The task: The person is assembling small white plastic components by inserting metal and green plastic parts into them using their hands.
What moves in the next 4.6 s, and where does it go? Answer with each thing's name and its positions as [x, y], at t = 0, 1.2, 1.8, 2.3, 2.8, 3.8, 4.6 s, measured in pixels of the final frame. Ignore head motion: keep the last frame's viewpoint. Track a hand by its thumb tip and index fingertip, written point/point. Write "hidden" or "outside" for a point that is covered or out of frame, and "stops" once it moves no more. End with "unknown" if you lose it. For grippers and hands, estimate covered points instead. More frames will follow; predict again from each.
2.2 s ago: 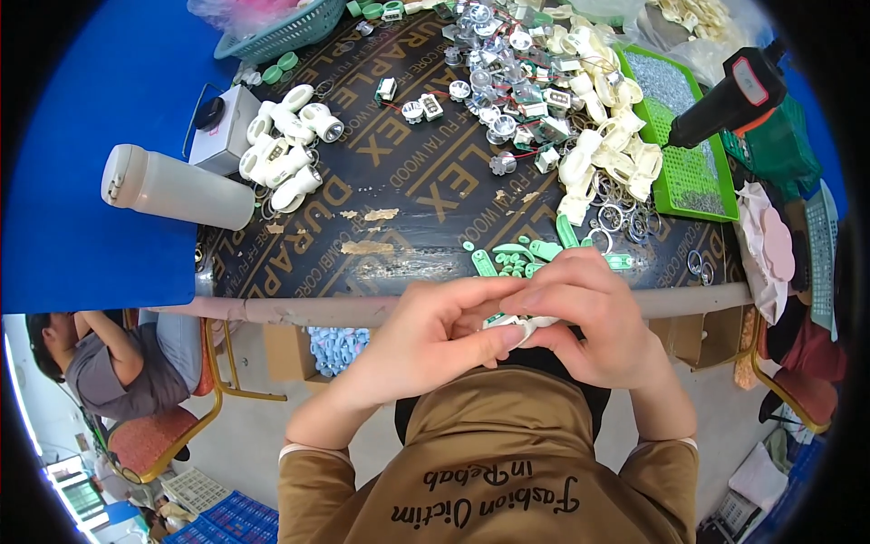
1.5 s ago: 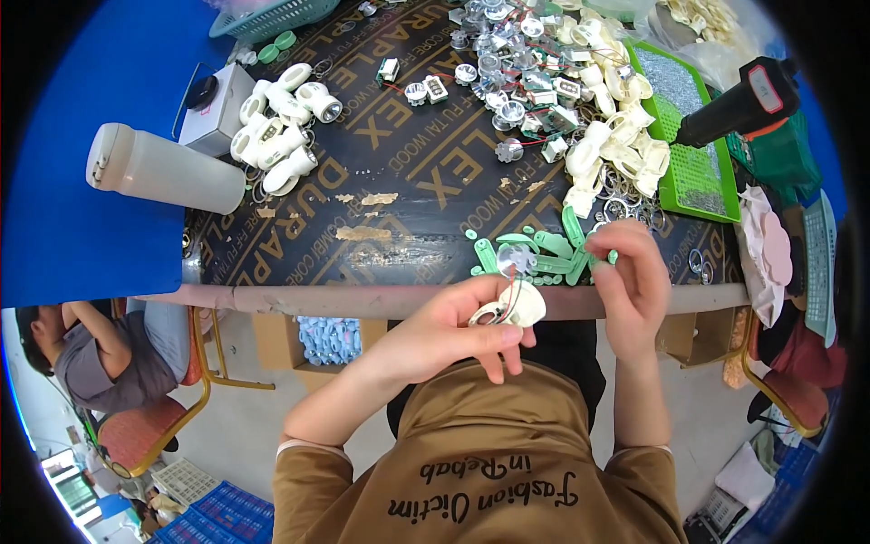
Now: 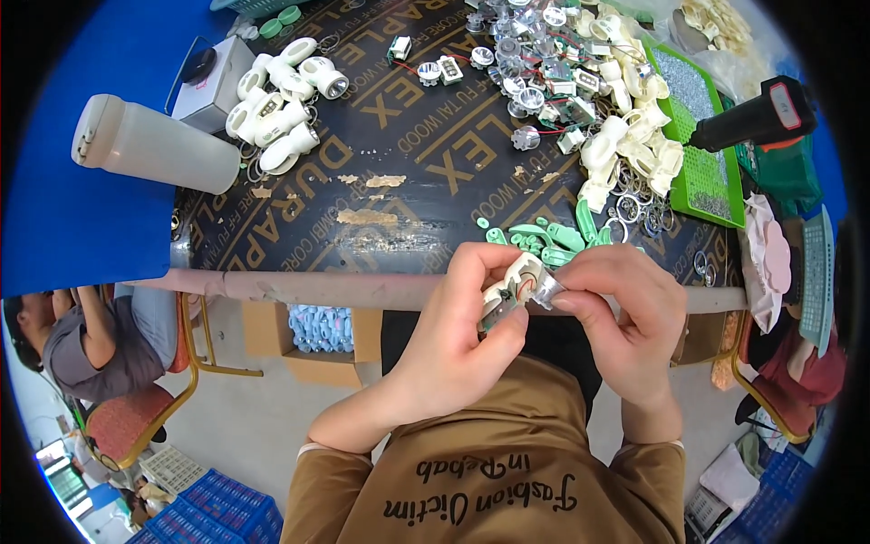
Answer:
white flashlight shell half: [511, 283] [532, 311] [524, 322] [544, 376] [486, 342] [520, 241] [537, 261]
LED reflector and battery module: [536, 287] [546, 323] [547, 322] [556, 367] [478, 323] [500, 245] [518, 267]
left hand: [523, 315]/[518, 266] [531, 351]/[536, 289] [534, 341]/[527, 293] [527, 386]/[538, 335] [461, 337]/[480, 281] [494, 286]/[478, 249] [512, 306]/[484, 276]
right hand: [561, 294]/[568, 283] [549, 333]/[569, 316] [545, 343]/[578, 292] [562, 376]/[603, 337] [574, 245]/[561, 235] [588, 266]/[596, 258] [523, 319]/[552, 287]

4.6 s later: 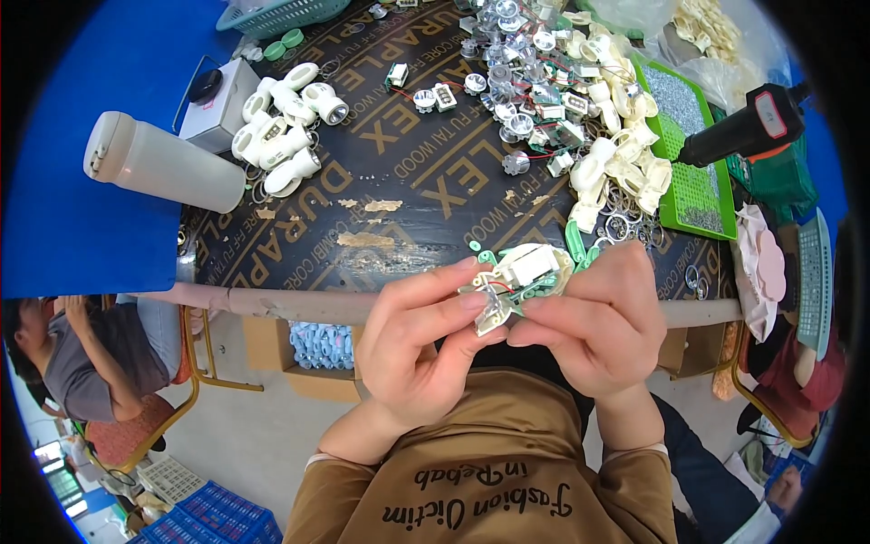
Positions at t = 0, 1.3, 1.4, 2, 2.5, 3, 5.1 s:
white flashlight shell half: [523, 283] [459, 252] [460, 252] [460, 251] [463, 250] [465, 251] [493, 280]
LED reflector and battery module: [506, 288] [441, 255] [442, 255] [444, 254] [445, 252] [448, 254] [477, 281]
white shell half with battery window: [654, 185] [654, 185] [655, 192] [680, 278] [663, 275] [651, 285] [632, 217]
left hand: [500, 325]/[472, 297] [436, 283]/[411, 250] [437, 283]/[411, 249] [437, 282]/[414, 247] [440, 281]/[413, 246] [441, 280]/[416, 246] [466, 313]/[449, 279]
right hand: [511, 337]/[536, 307] [663, 206]/[645, 171] [663, 205]/[646, 173] [659, 286]/[669, 264] [669, 279]/[673, 259] [650, 300]/[666, 275] outside

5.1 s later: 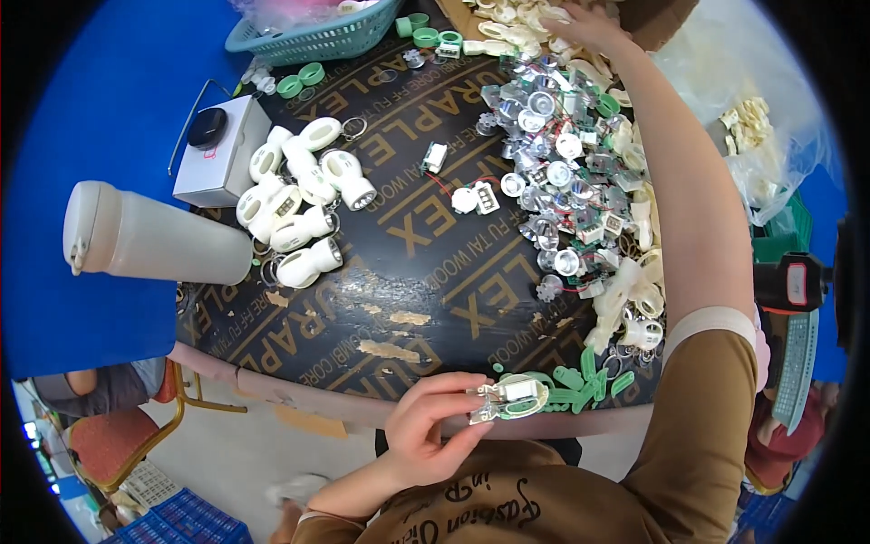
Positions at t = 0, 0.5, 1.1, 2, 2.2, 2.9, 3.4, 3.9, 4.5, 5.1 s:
white flashlight shell half: [513, 398] [512, 386] [496, 389] [546, 426] [539, 422] [550, 432] [551, 433] [556, 430] [555, 432] [551, 440]
LED reflector and battery module: [498, 398] [498, 385] [481, 388] [525, 422] [519, 420] [513, 427] [515, 427] [515, 425] [515, 431] hidden
white shell cover half: hidden hidden [688, 326] [582, 397] [588, 386] [551, 420] [553, 424] [558, 422] [557, 425] [551, 434]
left hand: [483, 422]/[473, 398] [483, 406]/[474, 380] [469, 407]/[457, 381] [508, 438]/[494, 405] [506, 437]/[485, 402] [521, 442]/[503, 409] [526, 441]/[510, 411] [527, 442]/[522, 400] [530, 438]/[534, 402] [538, 457]/[531, 421]
right hand: [547, 24]/[571, 4] [587, 78]/[581, 70] [667, 342]/[672, 325] [595, 425]/[588, 383] [593, 418]/[601, 377] [570, 434]/[574, 422] [574, 433]/[575, 421] [579, 433]/[581, 421] [575, 438]/[578, 423] [566, 436]/[564, 428]

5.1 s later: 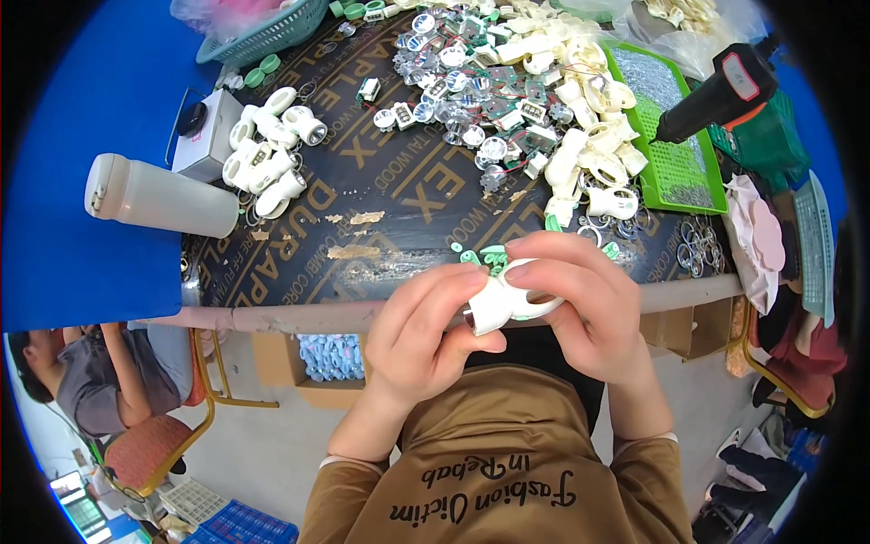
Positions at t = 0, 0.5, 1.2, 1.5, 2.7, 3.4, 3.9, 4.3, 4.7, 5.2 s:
white flashlight shell half: [513, 302] [492, 356] [445, 301] [452, 300] [498, 295] [504, 338] [505, 334] [508, 316] [506, 323] [532, 303]
white shell cover half: [510, 295] [497, 350] [444, 297] [450, 295] [495, 295] [503, 338] [504, 339] [507, 320] [505, 323] [531, 313]
metal key ring with chain: hidden hidden [633, 229] [648, 243] [566, 305] [537, 319] [598, 328] [541, 309] [541, 307] hidden
left hand: [508, 331]/[477, 274] [472, 319]/[505, 263] [442, 279]/[469, 262] [479, 303]/[481, 266] [541, 311]/[519, 262] [498, 341]/[530, 304] [513, 359]/[508, 292] [509, 336]/[503, 285] [504, 315]/[514, 288] [514, 330]/[511, 279]
right hand: [536, 305]/[513, 274] [516, 340]/[487, 317] [647, 238]/[649, 231] [661, 247]/[661, 245] [555, 315]/[561, 297] [555, 320]/[560, 313] [558, 332]/[558, 330] [546, 322]/[550, 324] [552, 309]/[549, 298] [546, 321]/[552, 268]

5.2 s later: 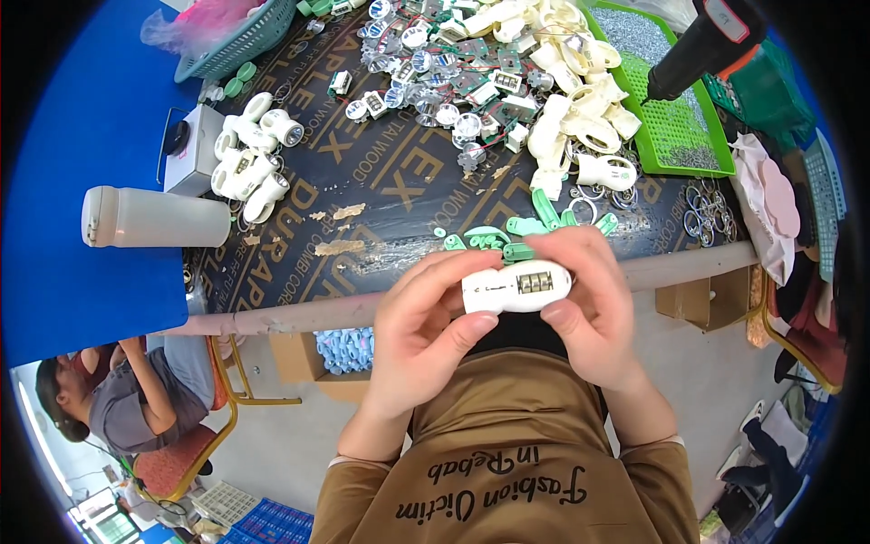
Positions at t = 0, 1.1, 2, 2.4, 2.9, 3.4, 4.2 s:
white flashlight shell half: [517, 287] [512, 282] [501, 309] [265, 230] hidden hidden [230, 249]
LED reflector and battery module: hidden [540, 270] hidden hidden hidden hidden [243, 253]
white shell cover half: [517, 298] [511, 287] [501, 311] [265, 230] hidden hidden [228, 248]
white shell cover half: hidden hidden hidden hidden hidden outside [520, 288]
left hand: [500, 317]/[492, 262] [523, 319]/[511, 256] [497, 291]/[510, 282] [281, 244]/[258, 216] [290, 233]/[256, 204] unknown
right hand: [535, 306]/[537, 247] [564, 298]/[561, 231] [541, 296]/[511, 276] [572, 279]/[569, 232] [568, 103]/[557, 75] outside [552, 303]/[530, 319]

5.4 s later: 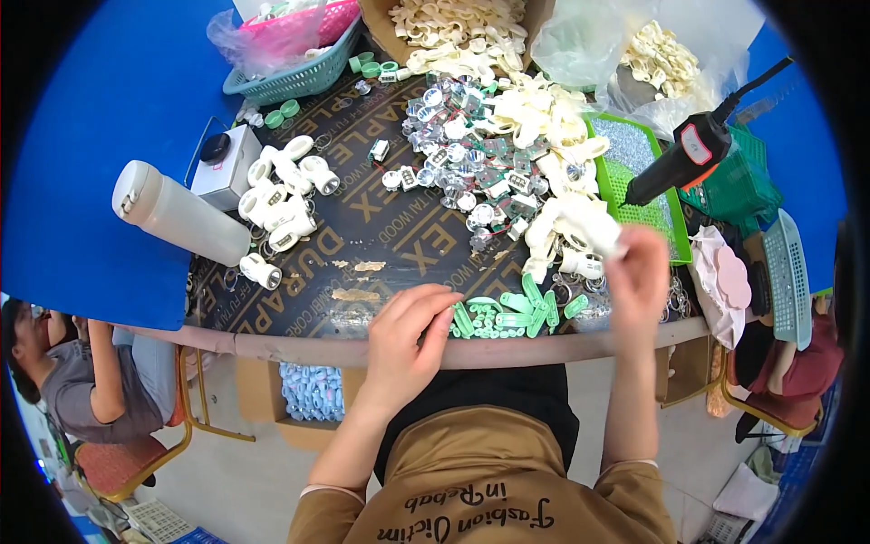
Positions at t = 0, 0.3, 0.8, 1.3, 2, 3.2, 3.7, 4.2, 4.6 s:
white flashlight shell half: [594, 226] [485, 326] [484, 326] [449, 350] [449, 343] [473, 347] [468, 344] [476, 360] [473, 395]
LED reflector and battery module: hidden hidden hidden hidden [540, 279] [485, 346] [473, 346] [475, 357] [469, 392]
left hand: [451, 314]/[458, 298] [480, 348]/[504, 303] [482, 361]/[465, 292] [447, 360]/[445, 309] [413, 336]/[443, 280] [481, 386]/[466, 314] [478, 379]/[454, 312] [484, 374]/[466, 340] [448, 365]/[486, 354]
right hand: [605, 260]/[616, 239] [514, 369]/[506, 370] [488, 371]/[493, 363] [540, 247]/[538, 237] [546, 294]/[548, 267] [503, 361]/[504, 343] [494, 366]/[487, 336] [485, 371]/[488, 339] [488, 404]/[483, 373]

